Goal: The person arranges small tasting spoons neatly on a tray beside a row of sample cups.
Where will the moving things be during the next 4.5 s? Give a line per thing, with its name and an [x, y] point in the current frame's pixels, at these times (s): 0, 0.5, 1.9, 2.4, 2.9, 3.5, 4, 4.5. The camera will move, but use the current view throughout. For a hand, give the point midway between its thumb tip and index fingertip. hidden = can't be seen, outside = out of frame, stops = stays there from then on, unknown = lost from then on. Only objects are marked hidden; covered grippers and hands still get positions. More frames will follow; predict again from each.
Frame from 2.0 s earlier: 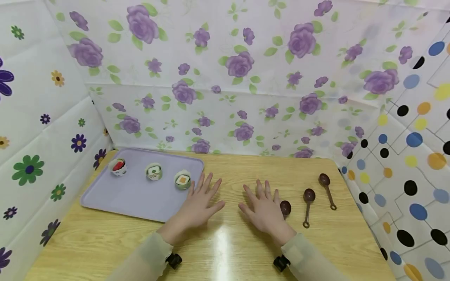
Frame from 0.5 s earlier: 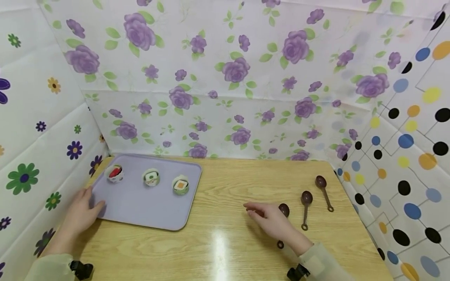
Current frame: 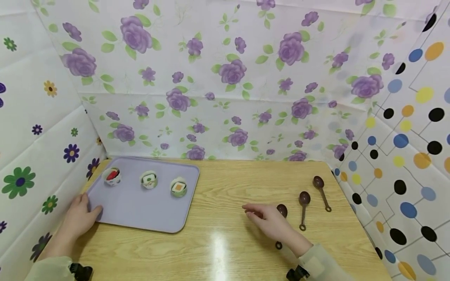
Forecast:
lavender plastic tray: [139, 193] [140, 193] [177, 193] [182, 192] [192, 192] [200, 191] stops
left hand: [93, 196] [91, 198] [127, 204] [135, 209] [147, 207] [154, 205] stops
right hand: [241, 207] [241, 208] [237, 203] [230, 201] [239, 203] [246, 202] [265, 203] [280, 215]

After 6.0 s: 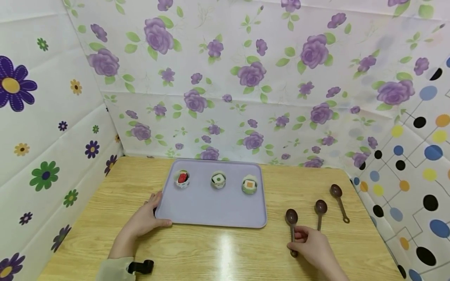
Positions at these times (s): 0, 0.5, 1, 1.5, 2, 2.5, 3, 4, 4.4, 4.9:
brown tasting spoon: [292, 230] [291, 229] [291, 228] [283, 221] [248, 213] [217, 202] [201, 191] [197, 181] [196, 183] [195, 184]
right hand: [286, 234] [285, 234] [285, 233] [277, 225] [243, 219] [214, 209] [197, 198] [193, 186] stops

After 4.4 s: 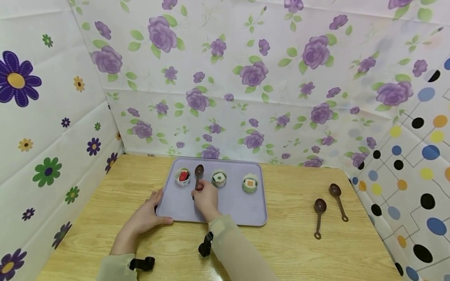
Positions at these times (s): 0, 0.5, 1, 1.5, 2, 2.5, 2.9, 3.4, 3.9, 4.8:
right hand: [194, 185] [192, 186] [193, 187] [191, 188] [194, 186] [198, 187] [208, 187] [229, 192] [260, 195] [319, 201]

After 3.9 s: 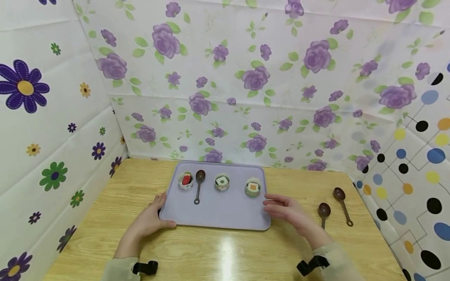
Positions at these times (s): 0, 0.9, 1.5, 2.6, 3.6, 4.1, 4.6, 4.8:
right hand: [263, 198] [323, 205] [327, 218] [317, 221] stops

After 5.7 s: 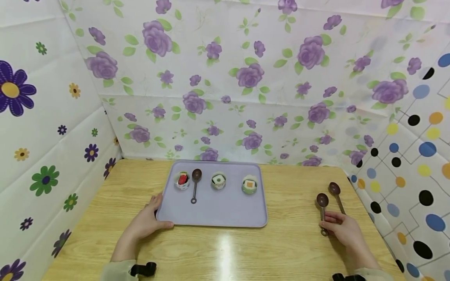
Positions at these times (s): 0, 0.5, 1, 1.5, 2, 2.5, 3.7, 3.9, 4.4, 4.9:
brown tasting spoon: [323, 213] [314, 210] [300, 206] [278, 202] [257, 199] [237, 197] [231, 187] stops
right hand: [316, 215] [308, 211] [294, 207] [274, 203] [252, 201] [233, 199] [227, 189] stops

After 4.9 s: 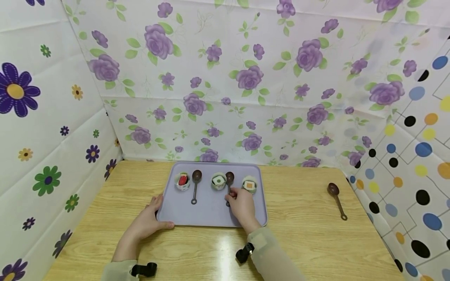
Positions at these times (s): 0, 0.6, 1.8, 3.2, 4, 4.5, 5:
right hand: [224, 191] [226, 192] [241, 199] [285, 192] [314, 192] [333, 196] [336, 200]

